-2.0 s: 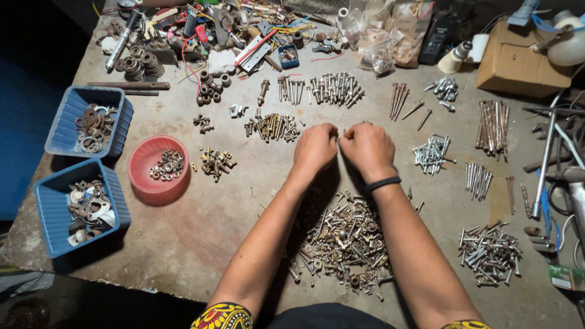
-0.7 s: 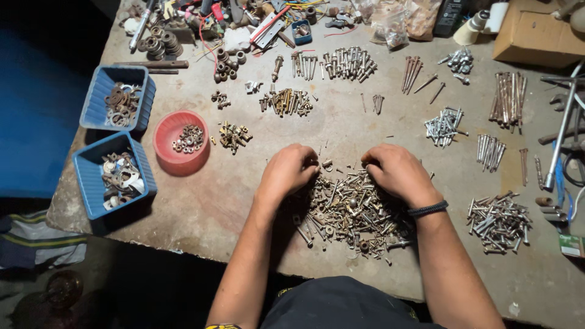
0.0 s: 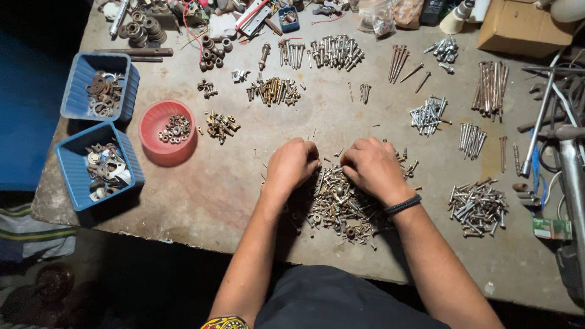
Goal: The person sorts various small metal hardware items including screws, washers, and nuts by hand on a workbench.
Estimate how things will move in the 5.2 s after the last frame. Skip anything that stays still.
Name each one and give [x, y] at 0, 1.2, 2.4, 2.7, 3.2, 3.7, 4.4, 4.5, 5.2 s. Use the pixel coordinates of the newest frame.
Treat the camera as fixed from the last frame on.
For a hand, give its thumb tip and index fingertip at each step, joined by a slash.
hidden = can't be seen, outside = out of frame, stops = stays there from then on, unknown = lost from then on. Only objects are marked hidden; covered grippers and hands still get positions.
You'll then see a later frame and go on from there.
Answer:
handful of small screws: hidden [291, 151] [256, 155] [255, 157] [256, 157] [253, 157] [263, 163] [257, 162] [244, 161]
left hand: [318, 163]/[313, 156] [283, 144]/[297, 138] [241, 137]/[261, 136] [241, 139]/[261, 138] [241, 139]/[262, 138] [240, 141]/[260, 139] [244, 141]/[269, 143] [236, 139]/[263, 141] [232, 142]/[245, 144]
right hand: [345, 169]/[346, 164] [312, 166]/[319, 164] [286, 175]/[290, 168] [312, 168]/[314, 162] [306, 170]/[309, 165] [283, 173]/[284, 166] [284, 149]/[284, 141] [281, 162]/[283, 152] [283, 180]/[280, 171]

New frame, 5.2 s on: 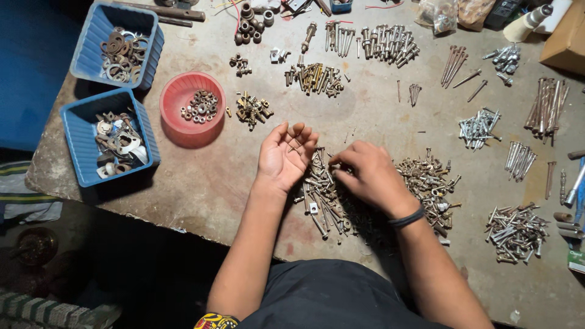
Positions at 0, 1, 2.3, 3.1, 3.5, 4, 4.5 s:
handful of small screws: [293, 146] [318, 153] [292, 149] [291, 142] [293, 142] [296, 144] [305, 150]
left hand: [284, 124]/[298, 128] [307, 126]/[331, 129] [281, 126]/[300, 125] [277, 117]/[301, 117] [280, 118]/[302, 118] [283, 120]/[304, 121] [295, 125]/[317, 129]
right hand: [340, 173]/[338, 162] [342, 142]/[341, 135] [316, 162]/[316, 156] [315, 171]/[319, 165] [315, 164]/[325, 168] [324, 163]/[331, 165] [328, 146]/[334, 143]

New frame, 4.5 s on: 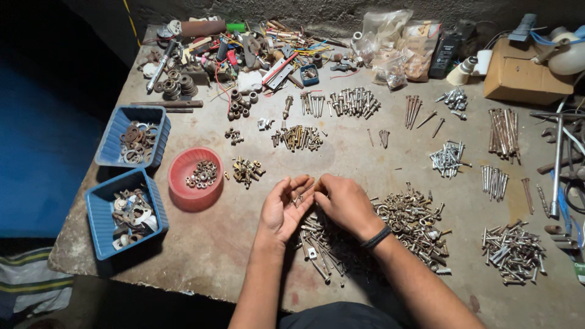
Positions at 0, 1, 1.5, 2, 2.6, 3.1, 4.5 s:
handful of small screws: [297, 199] [276, 195] [269, 192] [292, 199] [279, 192] [296, 196] [272, 192]
left hand: [285, 179]/[305, 179] [265, 177]/[282, 174] [256, 176]/[274, 172] [279, 175]/[302, 175] [266, 172]/[286, 171] [283, 175]/[306, 177] [256, 174]/[278, 172]
right hand: [315, 192]/[321, 189] [308, 220]/[311, 212] [293, 219]/[295, 215] [305, 186]/[305, 179] [311, 221]/[310, 214] [330, 183]/[329, 177] [332, 216]/[335, 206]

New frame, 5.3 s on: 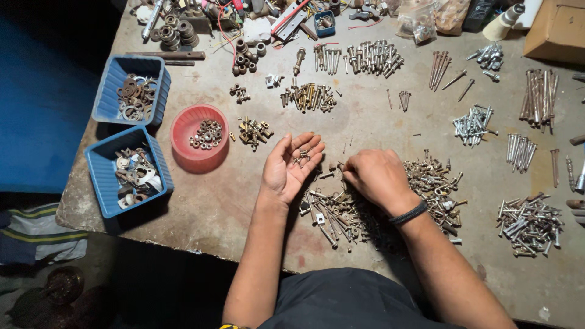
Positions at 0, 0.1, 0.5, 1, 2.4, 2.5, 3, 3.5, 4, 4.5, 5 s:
handful of small screws: [301, 157] [301, 157] [315, 159] [300, 155] [309, 155] [298, 153] [302, 160] [294, 156] [293, 157] [298, 158] [288, 157]
left hand: [287, 136]/[309, 136] [287, 135]/[310, 136] [302, 138]/[326, 139] [283, 136]/[306, 135] [296, 140]/[315, 140] [285, 136]/[303, 135] [287, 141]/[311, 143] [279, 139]/[300, 139] [278, 140]/[299, 140] [283, 141]/[304, 141] [272, 140]/[293, 139]
right hand: [346, 175]/[349, 173] [349, 175]/[352, 172] [350, 158]/[357, 154] [337, 188]/[339, 171] [339, 157]/[340, 150] [331, 178]/[334, 172] [329, 182]/[331, 176] [337, 181]/[336, 176] [342, 186]/[339, 176] [329, 196]/[324, 192] [331, 197]/[330, 190]

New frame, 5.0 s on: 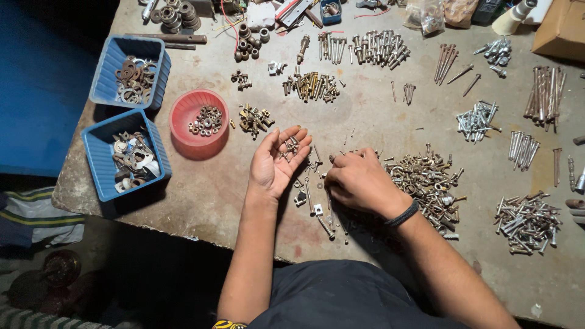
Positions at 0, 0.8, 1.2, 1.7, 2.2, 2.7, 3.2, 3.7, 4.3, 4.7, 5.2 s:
handful of small screws: [290, 148] [291, 151] [310, 153] [299, 152] [311, 154] [293, 149] [300, 150] [289, 147] [292, 146] [297, 150] [302, 147]
long thin screw: [308, 196] [308, 196] [308, 196] [308, 196] [308, 196] [308, 196] [308, 196] [308, 196] [308, 198] [320, 197] [297, 151]
left hand: [274, 130]/[296, 130] [277, 134]/[297, 133] [296, 135]/[318, 133] [284, 133]/[305, 133] [296, 136]/[319, 137] [275, 132]/[299, 131] [284, 134]/[305, 133] [270, 129]/[292, 128] [276, 130]/[297, 128] [279, 133]/[302, 132] [286, 133]/[308, 130]
right hand: [332, 190]/[332, 183] [322, 166]/[321, 163] [329, 142]/[330, 134] [332, 189]/[329, 186] [335, 154]/[335, 147] [326, 192]/[330, 190] [320, 159]/[330, 160] [307, 207]/[319, 202] [321, 208]/[329, 204] [323, 194]/[336, 193] [354, 163]/[356, 159]

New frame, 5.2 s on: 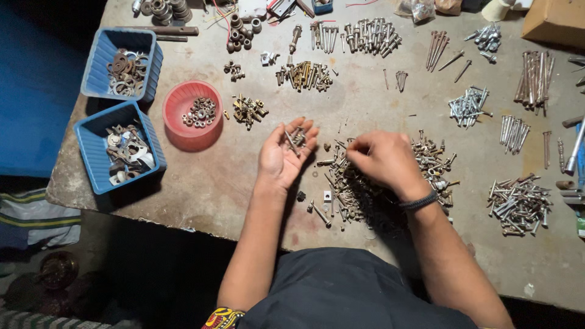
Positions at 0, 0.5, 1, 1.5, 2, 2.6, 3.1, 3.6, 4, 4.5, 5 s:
handful of small screws: [297, 139] [297, 141] [314, 147] [301, 142] [306, 148] [306, 142] [314, 146] [314, 146] [316, 146] [319, 148] [324, 148]
long thin screw: [292, 143] [290, 144] [306, 148] [294, 145] [299, 148] [301, 146] [309, 149] [307, 149] [310, 151] [314, 153] [318, 153]
left hand: [280, 125]/[303, 122] [278, 127]/[301, 123] [294, 130]/[320, 131] [281, 126]/[305, 125] [289, 130]/[313, 131] [292, 127]/[313, 125] [299, 129]/[321, 128] [300, 130]/[321, 129] [302, 130]/[323, 129] [306, 132]/[326, 132] [310, 133]/[332, 132]
right hand: [349, 153]/[351, 149] [330, 180]/[343, 177] [344, 141]/[343, 134] [344, 181]/[343, 177] [330, 169]/[339, 172] [349, 187]/[350, 180] [344, 211]/[345, 203] [353, 193]/[348, 185] [358, 193]/[353, 183] [352, 183]/[351, 176] [355, 181]/[360, 178]

